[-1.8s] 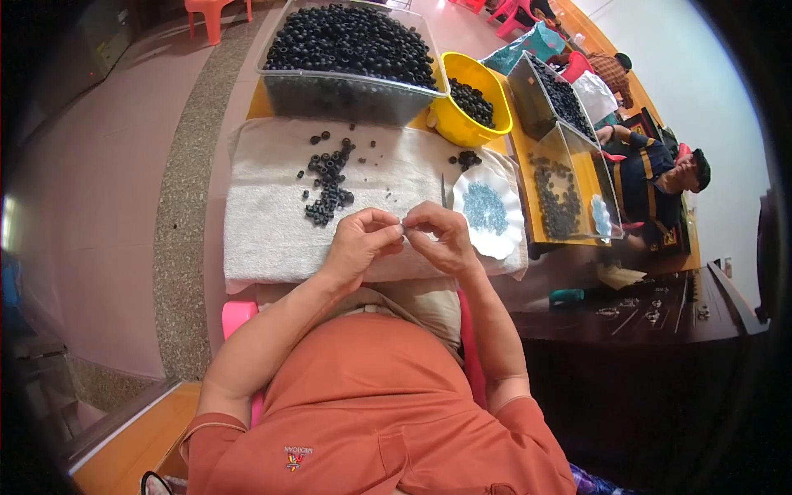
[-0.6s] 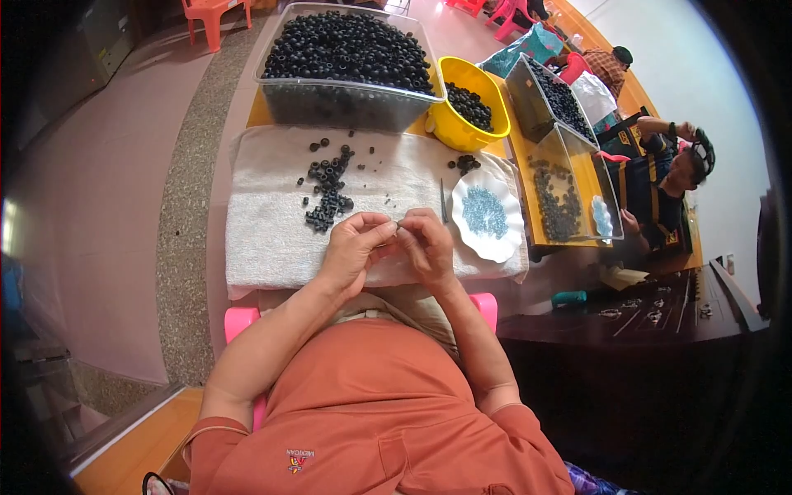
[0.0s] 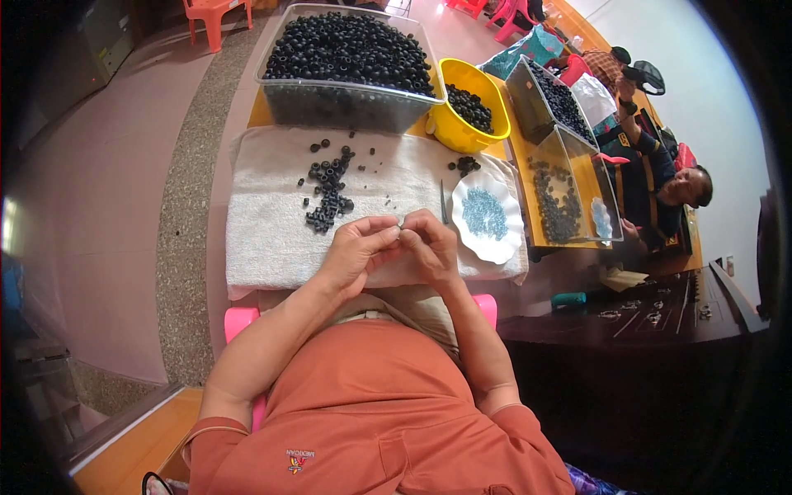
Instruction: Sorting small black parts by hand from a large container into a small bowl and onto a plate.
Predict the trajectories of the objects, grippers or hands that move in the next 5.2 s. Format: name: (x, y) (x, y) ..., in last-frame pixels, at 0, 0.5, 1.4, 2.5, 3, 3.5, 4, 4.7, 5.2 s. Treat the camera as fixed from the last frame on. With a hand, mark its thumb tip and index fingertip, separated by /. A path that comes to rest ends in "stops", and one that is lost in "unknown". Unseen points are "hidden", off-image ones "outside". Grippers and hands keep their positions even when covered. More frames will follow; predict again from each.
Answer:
small black insert: (361, 168) (361, 168) (364, 170) (396, 220) (396, 223) (392, 219) stops
left hand: (393, 228)/(396, 221) (387, 223)/(391, 217) (388, 222)/(386, 217) (387, 223)/(385, 218) (391, 226)/(388, 221) (387, 224)/(387, 218) (384, 222)/(383, 218) stops
right hand: (402, 234)/(404, 232) (398, 235)/(400, 224) (374, 176)/(371, 172) (404, 217)/(398, 218) (402, 222)/(398, 224) (399, 218)/(394, 223) (396, 218)/(393, 220) (390, 227)/(392, 209) (389, 228)/(394, 210)

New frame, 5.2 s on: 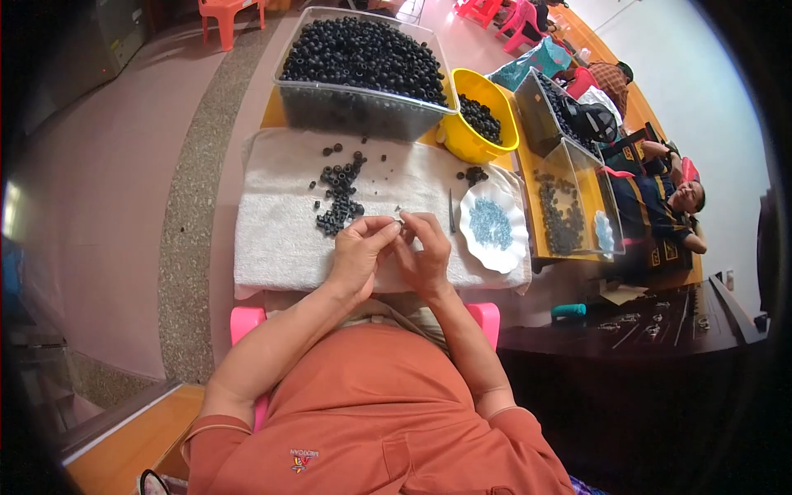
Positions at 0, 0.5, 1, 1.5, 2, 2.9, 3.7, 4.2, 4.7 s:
right hand: (397, 234)/(403, 217) (401, 230)/(411, 219) (407, 229)/(419, 217) (451, 194)/(462, 178) (418, 159)/(420, 150) (381, 157)/(375, 152) (388, 163)/(377, 153) (396, 163)/(388, 151) (380, 172)/(371, 169)

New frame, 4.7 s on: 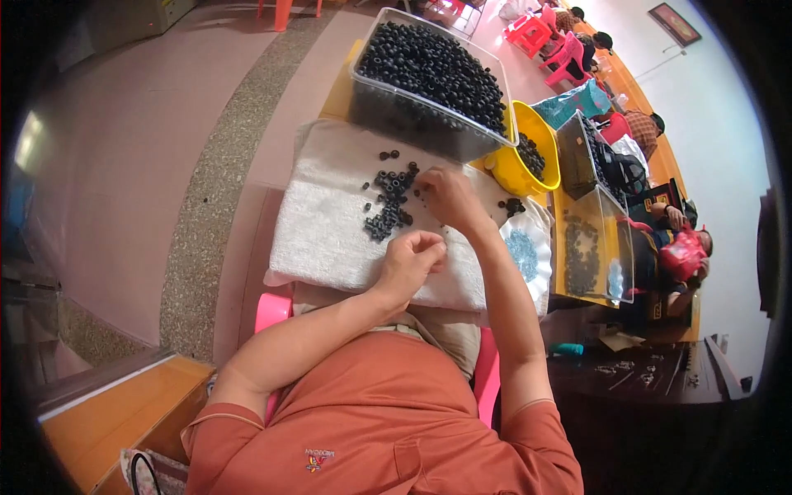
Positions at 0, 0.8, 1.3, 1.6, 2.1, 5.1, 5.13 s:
black plastic ring: (395, 153) (419, 175) (444, 236) (446, 242) (451, 250) hidden hidden
right hand: (430, 186)/(421, 181) (427, 184)/(427, 174) (443, 248)/(444, 235) (441, 255)/(445, 241) (453, 261)/(458, 250) (513, 278)/(515, 275) (513, 278)/(515, 274)

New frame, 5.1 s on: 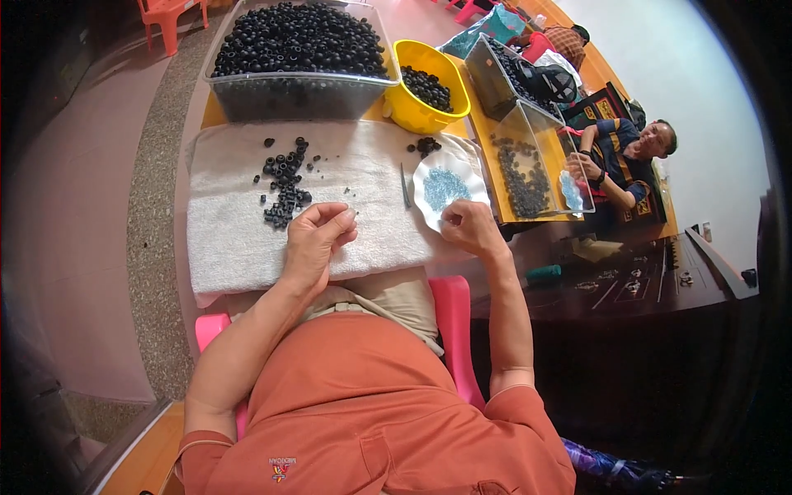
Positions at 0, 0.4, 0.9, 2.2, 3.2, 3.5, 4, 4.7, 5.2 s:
left hand: (347, 214)/(345, 209) (349, 215)/(345, 209) (351, 215)/(347, 210) (355, 219)/(353, 215) (362, 227)/(362, 224) (362, 227)/(364, 226) (357, 223)/(359, 221) (359, 217)/(362, 214) (356, 212)/(357, 210)
right hand: (446, 221)/(448, 216) (449, 220)/(450, 216) (427, 207)/(433, 205) (364, 229)/(362, 215) (370, 231)/(369, 225) (372, 229)/(369, 226) (366, 229)/(365, 225) (370, 216)/(366, 216) (365, 220)/(360, 212)

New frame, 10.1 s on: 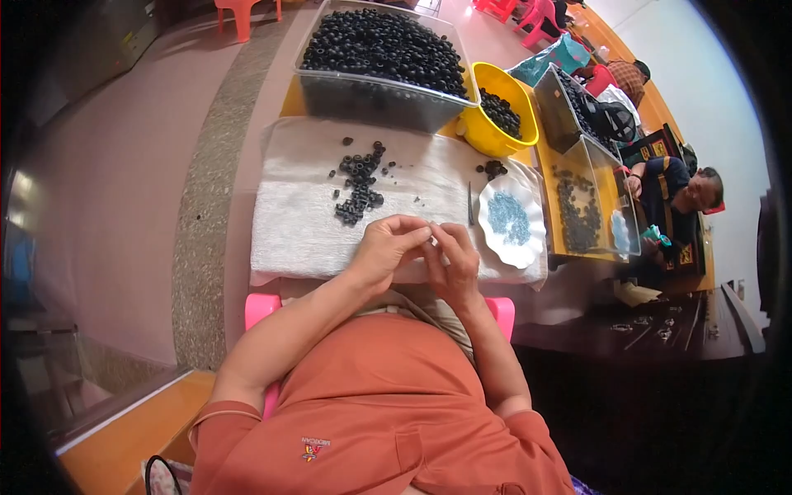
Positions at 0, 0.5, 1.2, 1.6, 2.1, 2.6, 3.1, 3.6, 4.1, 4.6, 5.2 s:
right hand: (432, 243)/(434, 224) (422, 193)/(421, 184) (402, 169)/(396, 165) (408, 174)/(402, 168) (409, 179)/(406, 171) (424, 199)/(423, 193) (431, 221)/(430, 215) (431, 225)/(429, 217) stops

